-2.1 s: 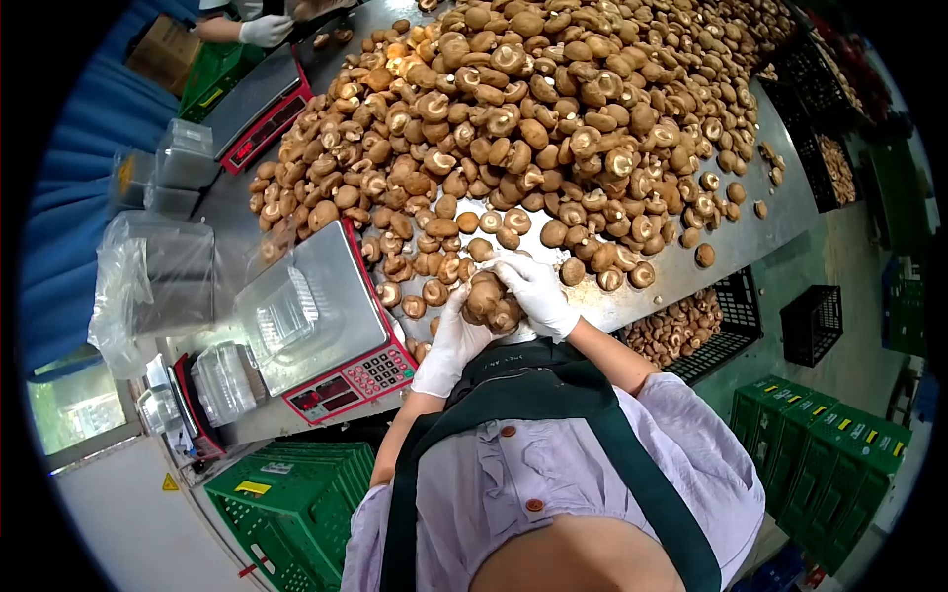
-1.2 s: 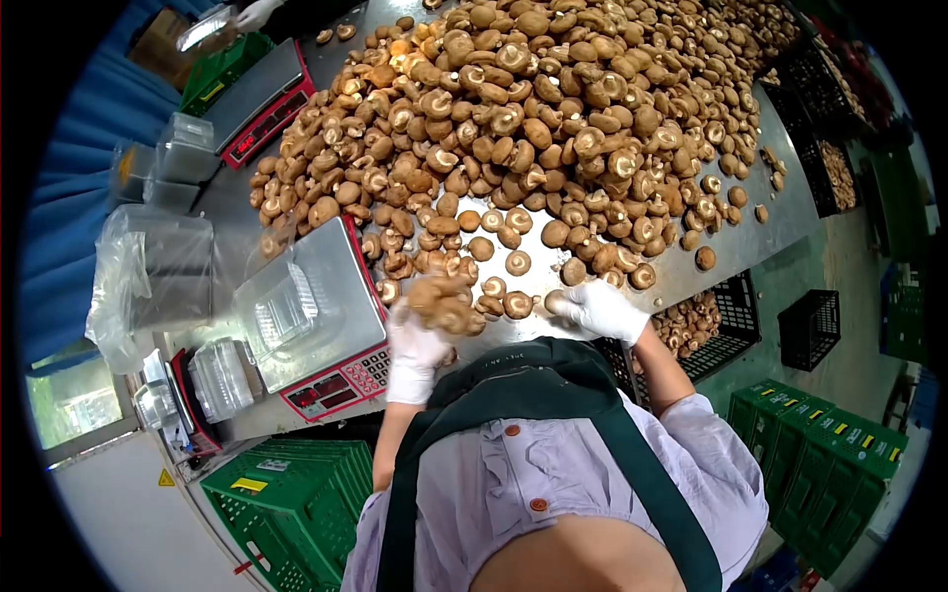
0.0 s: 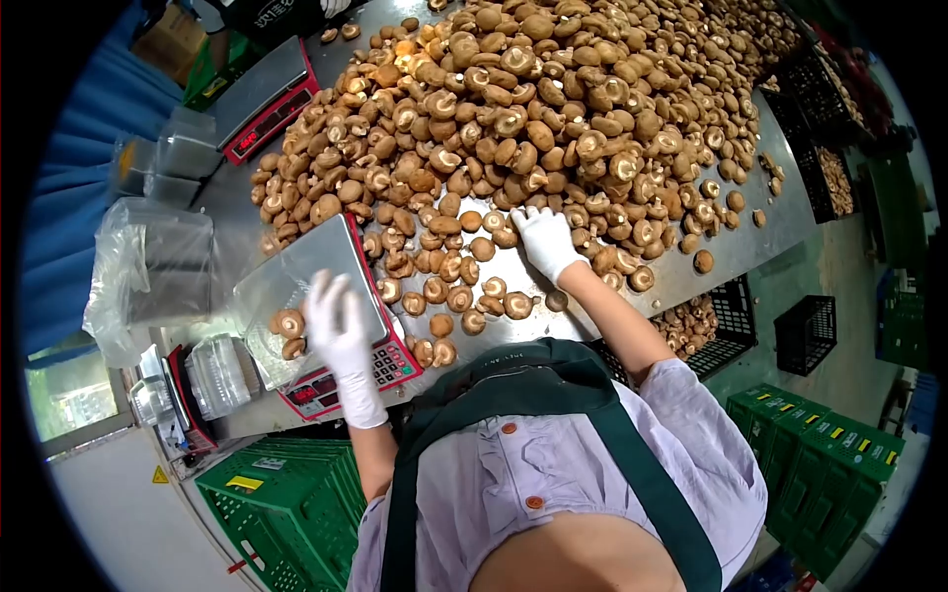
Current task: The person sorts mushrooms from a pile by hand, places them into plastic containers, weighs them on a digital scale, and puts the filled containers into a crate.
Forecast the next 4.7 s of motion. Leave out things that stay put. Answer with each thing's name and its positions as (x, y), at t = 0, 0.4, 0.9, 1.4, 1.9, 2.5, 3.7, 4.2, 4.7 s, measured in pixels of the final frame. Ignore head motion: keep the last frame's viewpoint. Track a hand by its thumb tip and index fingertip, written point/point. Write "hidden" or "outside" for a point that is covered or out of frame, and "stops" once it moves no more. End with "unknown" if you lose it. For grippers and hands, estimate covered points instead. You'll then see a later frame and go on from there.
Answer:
handful of brown mushrooms: hidden (475, 272) (451, 316) (473, 322) (464, 292) (293, 313) (303, 317) stops
handful of large brown mushrooms: hidden hidden hidden hidden hidden hidden hidden (392, 239) (414, 254)
left hand: (349, 295)/(344, 279) (443, 280)/(483, 273) (424, 303)/(444, 296) (453, 295)/(490, 281) (466, 291)/(453, 275) (298, 326)/(269, 307) (427, 283)/(419, 278) (382, 213)/(377, 212) (426, 209)/(422, 184)
right hand: (526, 227)/(520, 213) (480, 294)/(474, 259) (459, 222)/(457, 208) (504, 240)/(482, 234) (487, 275)/(468, 263) (471, 232)/(469, 232) (419, 196)/(420, 174) (453, 274)/(448, 267) (438, 171)/(435, 146)

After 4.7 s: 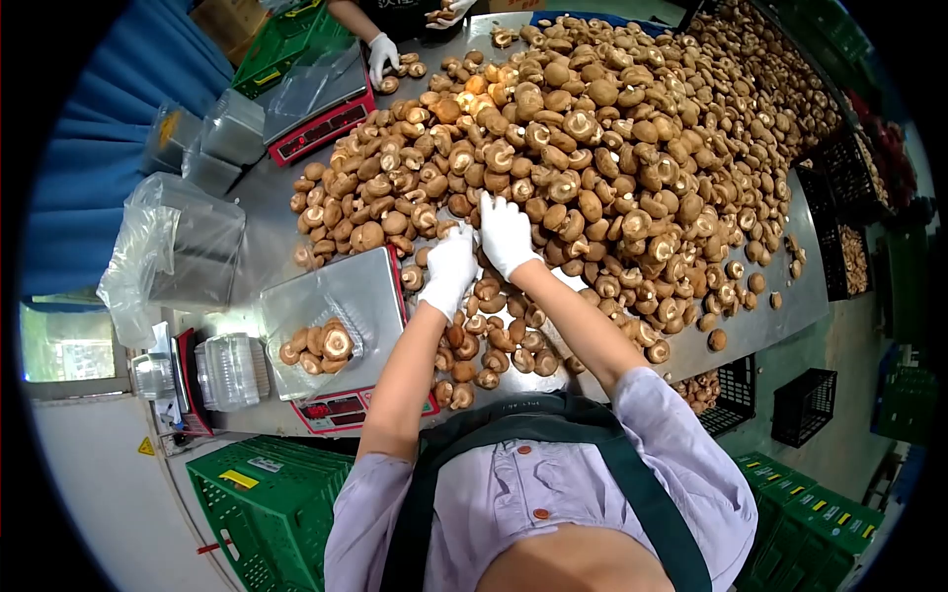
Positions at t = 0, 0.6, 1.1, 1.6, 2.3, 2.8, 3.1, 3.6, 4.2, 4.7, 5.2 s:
handful of large brown mushrooms: (455, 303) (480, 328) (445, 336) (444, 342) (443, 355) (442, 346) (458, 341) (464, 341) (452, 336) (452, 345) (474, 353)
left hand: (468, 255)/(467, 229) (476, 330)/(476, 295) (418, 317)/(456, 310) (422, 327)/(452, 317) (418, 344)/(446, 330) (408, 338)/(447, 318) (419, 334)/(465, 308) (426, 336)/(473, 313) (401, 342)/(463, 311) (400, 355)/(445, 317) (414, 336)/(479, 312)
right hand: (486, 222)/(487, 197) (500, 308)/(492, 288) (499, 234)/(498, 225) (496, 321)/(499, 296) (469, 297)/(454, 271) (494, 280)/(480, 284) (510, 280)/(498, 279) (492, 311)/(489, 300) (493, 349)/(493, 319) (511, 341)/(513, 292) (511, 332)/(496, 310)

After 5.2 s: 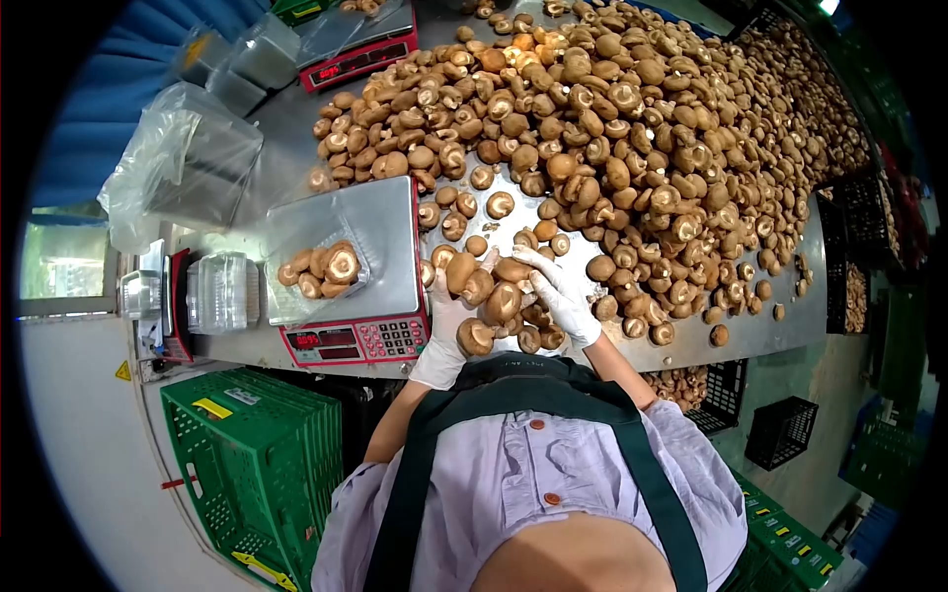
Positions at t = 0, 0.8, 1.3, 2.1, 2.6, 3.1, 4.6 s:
handful of large brown mushrooms: (486, 296) (301, 272) (300, 267) (283, 271) (308, 279) (319, 277) (326, 231)
brown mushroom: hidden hidden hidden hidden (306, 229) (316, 215) (375, 258)
left hand: (429, 265)/(498, 254) (320, 293)/(291, 260) (228, 307)/(227, 298) (251, 284)/(235, 261) (299, 310)/(275, 286) (319, 306)/(287, 280) (344, 268)/(346, 238)
right hand: (531, 276)/(518, 253) (558, 286)/(554, 267) (516, 290)/(512, 275) (305, 289)/(302, 254) (325, 263)/(291, 242) (317, 216)/(324, 208) (371, 277)/(375, 246)

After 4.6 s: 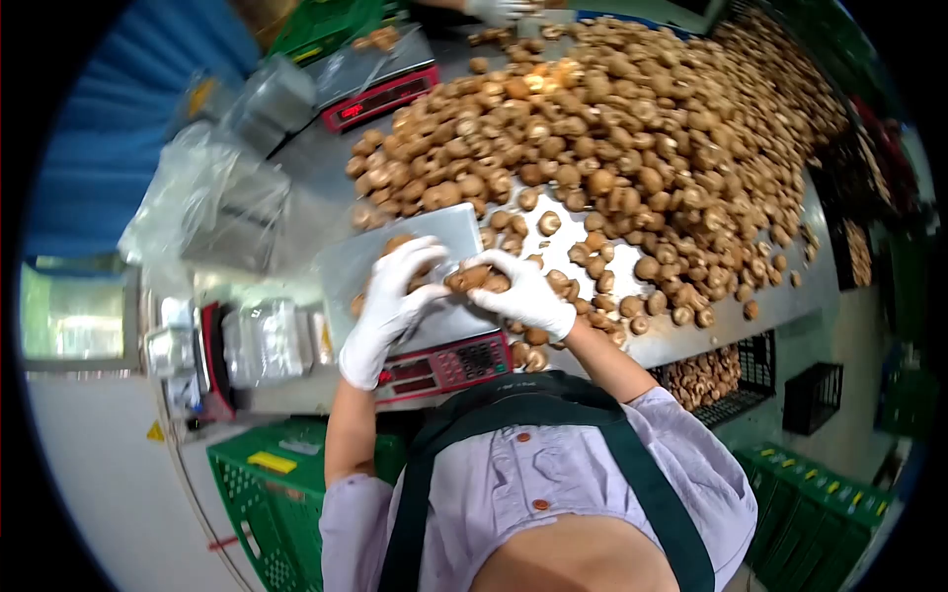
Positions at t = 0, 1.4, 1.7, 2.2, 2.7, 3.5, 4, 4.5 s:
clear plastic clamshell container: (397, 278) (397, 278) (397, 278) (397, 278) (397, 278) (397, 278) (409, 291) (425, 285)
handful of large brown mushrooms: (403, 260) (431, 266) (431, 267) (444, 270) (408, 304) (408, 305) (408, 305) hidden
round brown mushroom: hidden hidden (731, 161) (682, 162) (460, 241) (438, 270) (438, 270) hidden
left hand: (441, 292)/(439, 262) (453, 296)/(441, 266) (454, 297)/(441, 266) (462, 286)/(447, 250) (419, 322)/(372, 295) (285, 302)/(289, 293) (296, 303)/(301, 280) (414, 356)/(411, 350)
right hand: (473, 297)/(468, 267) (780, 194)/(771, 185) (731, 162)/(736, 161) (676, 153)/(687, 138) (429, 249)/(421, 227) (525, 208)/(518, 184) (505, 225)/(496, 208) (482, 275)/(481, 272)

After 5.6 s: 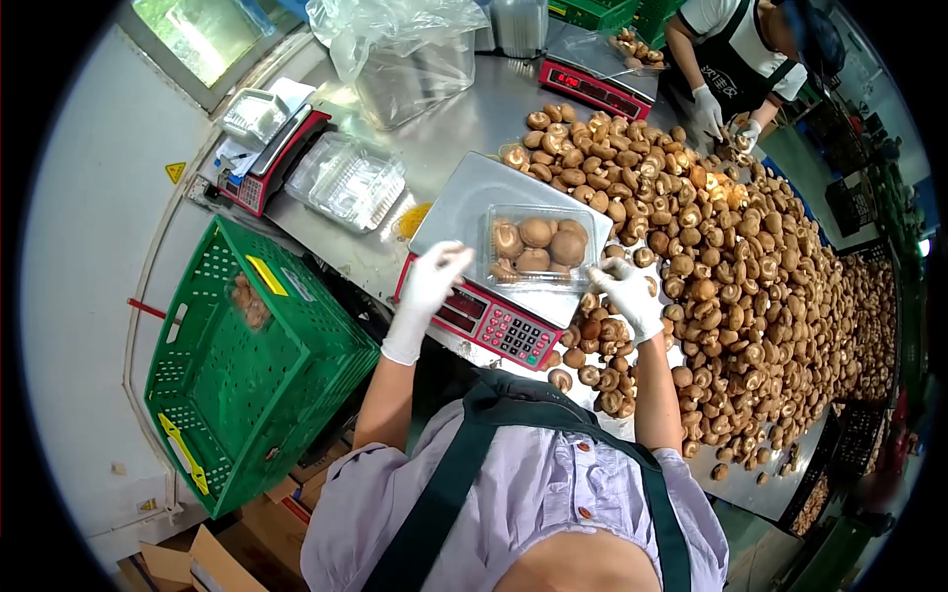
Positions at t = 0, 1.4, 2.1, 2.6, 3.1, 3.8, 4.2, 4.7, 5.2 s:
clear plastic clamshell container: (536, 246) (247, 331) hidden hidden hidden hidden hidden hidden hidden
left hand: (468, 257)/(464, 250) (208, 364)/(210, 338) (199, 294)/(197, 302) (381, 184)/(374, 169) (377, 172)/(374, 180) (380, 183)/(376, 183) (384, 189)/(380, 187) (379, 181)/(375, 164) (380, 179)/(378, 157)
right hand: (588, 271)/(594, 276) (498, 349)/(496, 336) (524, 328)/(528, 320) (557, 340)/(563, 333) (598, 356)/(600, 351) stops

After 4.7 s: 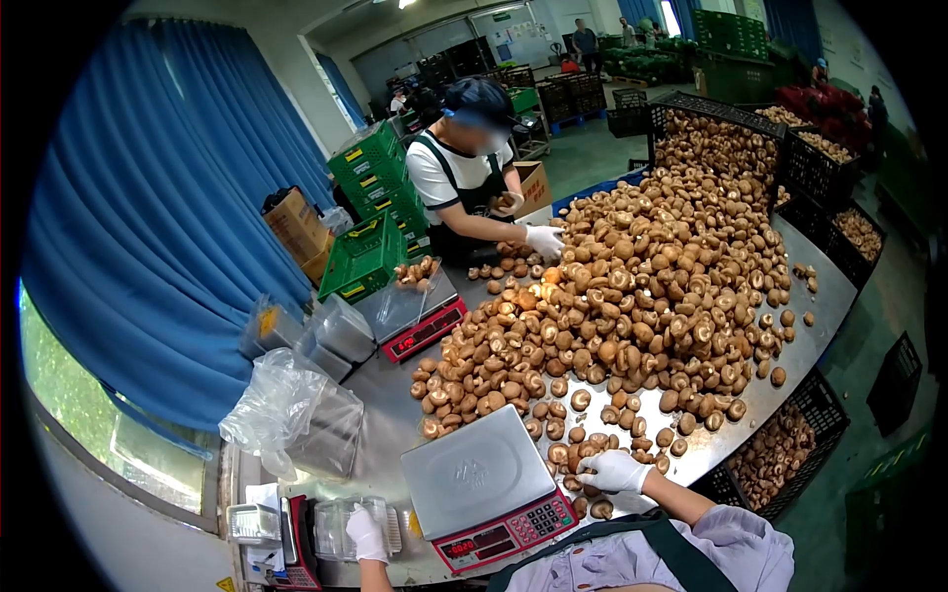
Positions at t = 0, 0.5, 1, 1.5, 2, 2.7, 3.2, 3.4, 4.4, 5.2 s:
clear plastic clamshell container: (353, 528) (355, 528) (356, 529) (358, 530) (356, 530) (357, 531) (358, 530) (354, 529) (478, 479) (477, 484)
left hand: (371, 515)/(358, 508) (371, 513)/(356, 502) (376, 520)/(366, 512) (372, 527)/(372, 517) (379, 526)/(372, 527) (379, 528)/(378, 525) (371, 529)/(367, 524) (363, 531)/(358, 528) (533, 508)/(519, 486) (627, 477)/(606, 440)

